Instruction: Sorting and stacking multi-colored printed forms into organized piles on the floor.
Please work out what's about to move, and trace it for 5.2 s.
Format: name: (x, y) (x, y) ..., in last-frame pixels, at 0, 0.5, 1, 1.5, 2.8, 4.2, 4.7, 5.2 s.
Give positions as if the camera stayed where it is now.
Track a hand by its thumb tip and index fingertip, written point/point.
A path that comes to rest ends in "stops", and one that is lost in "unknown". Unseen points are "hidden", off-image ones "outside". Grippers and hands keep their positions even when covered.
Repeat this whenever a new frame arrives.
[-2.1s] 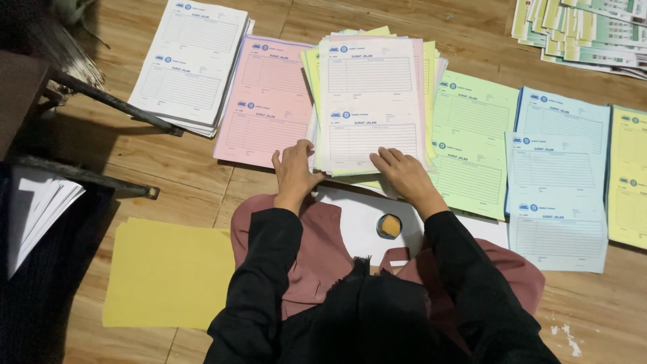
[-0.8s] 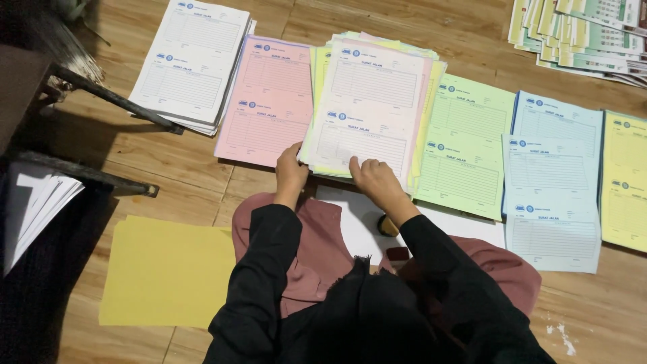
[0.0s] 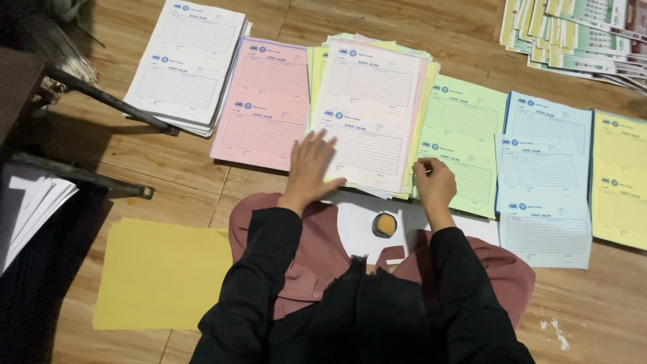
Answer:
left hand: (343, 179)/(334, 141) (356, 191)/(362, 167) (354, 192)/(362, 168) (332, 115)/(315, 103) (314, 120)/(306, 121) (306, 130)/(294, 117) (314, 132)/(302, 126) (315, 154)/(305, 143)
right hand: (416, 166)/(419, 164) (416, 180)/(420, 184) (404, 196)/(408, 201) (422, 151)/(436, 145) (409, 144)/(423, 140) (402, 151)/(420, 133) (405, 151)/(422, 149) (401, 152)/(412, 141)

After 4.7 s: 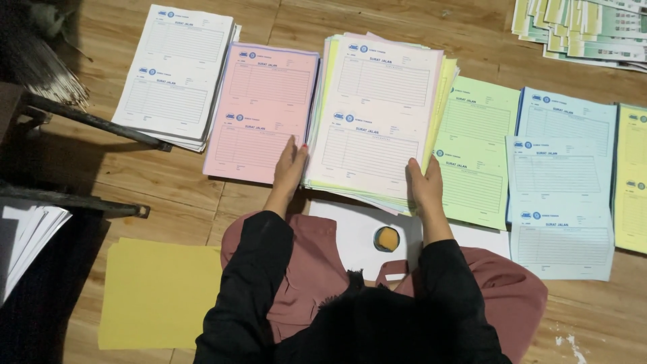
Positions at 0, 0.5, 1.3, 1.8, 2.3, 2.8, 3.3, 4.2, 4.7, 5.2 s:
stack of mixed-color printed forms: (376, 121) (371, 121) (383, 157) (381, 150) (356, 98) (343, 112) (342, 102) (369, 111) (369, 114) (372, 117)
left hand: (311, 146)/(299, 138) (314, 166)/(304, 154) (331, 111)/(317, 83) (334, 109)/(319, 90) (305, 110)/(297, 98) (303, 119)/(280, 118) (304, 110)/(286, 90) (328, 126)/(304, 111) (326, 198)/(310, 146) (323, 188)/(309, 148)
right hand: (409, 159)/(428, 154) (404, 160)/(417, 146) (446, 183)/(450, 169) (465, 131)/(467, 114) (407, 97)/(430, 81) (383, 113)/(407, 103) (380, 129)/(395, 119) (408, 140)/(427, 129) (382, 201)/(407, 162) (389, 204)/(404, 176)

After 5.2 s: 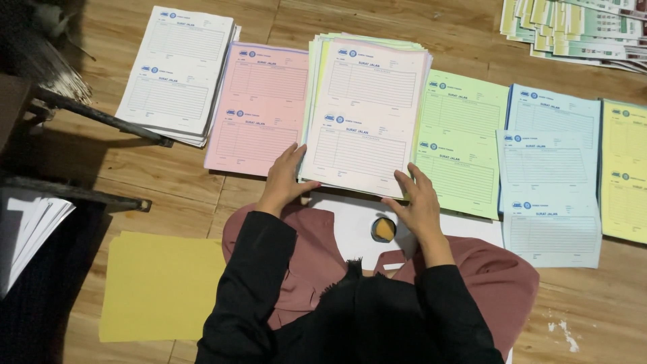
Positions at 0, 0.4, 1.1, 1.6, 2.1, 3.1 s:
left hand: (318, 185)/(305, 146) (335, 187)/(332, 161) (336, 180)/(329, 162) (341, 182)/(329, 163) (332, 171)/(335, 159) (333, 174)/(340, 156)
right hand: (383, 200)/(396, 173) (395, 186)/(396, 178) (393, 193)/(396, 176) (399, 176)/(400, 175) (385, 201)/(382, 189) (411, 178)/(414, 182)

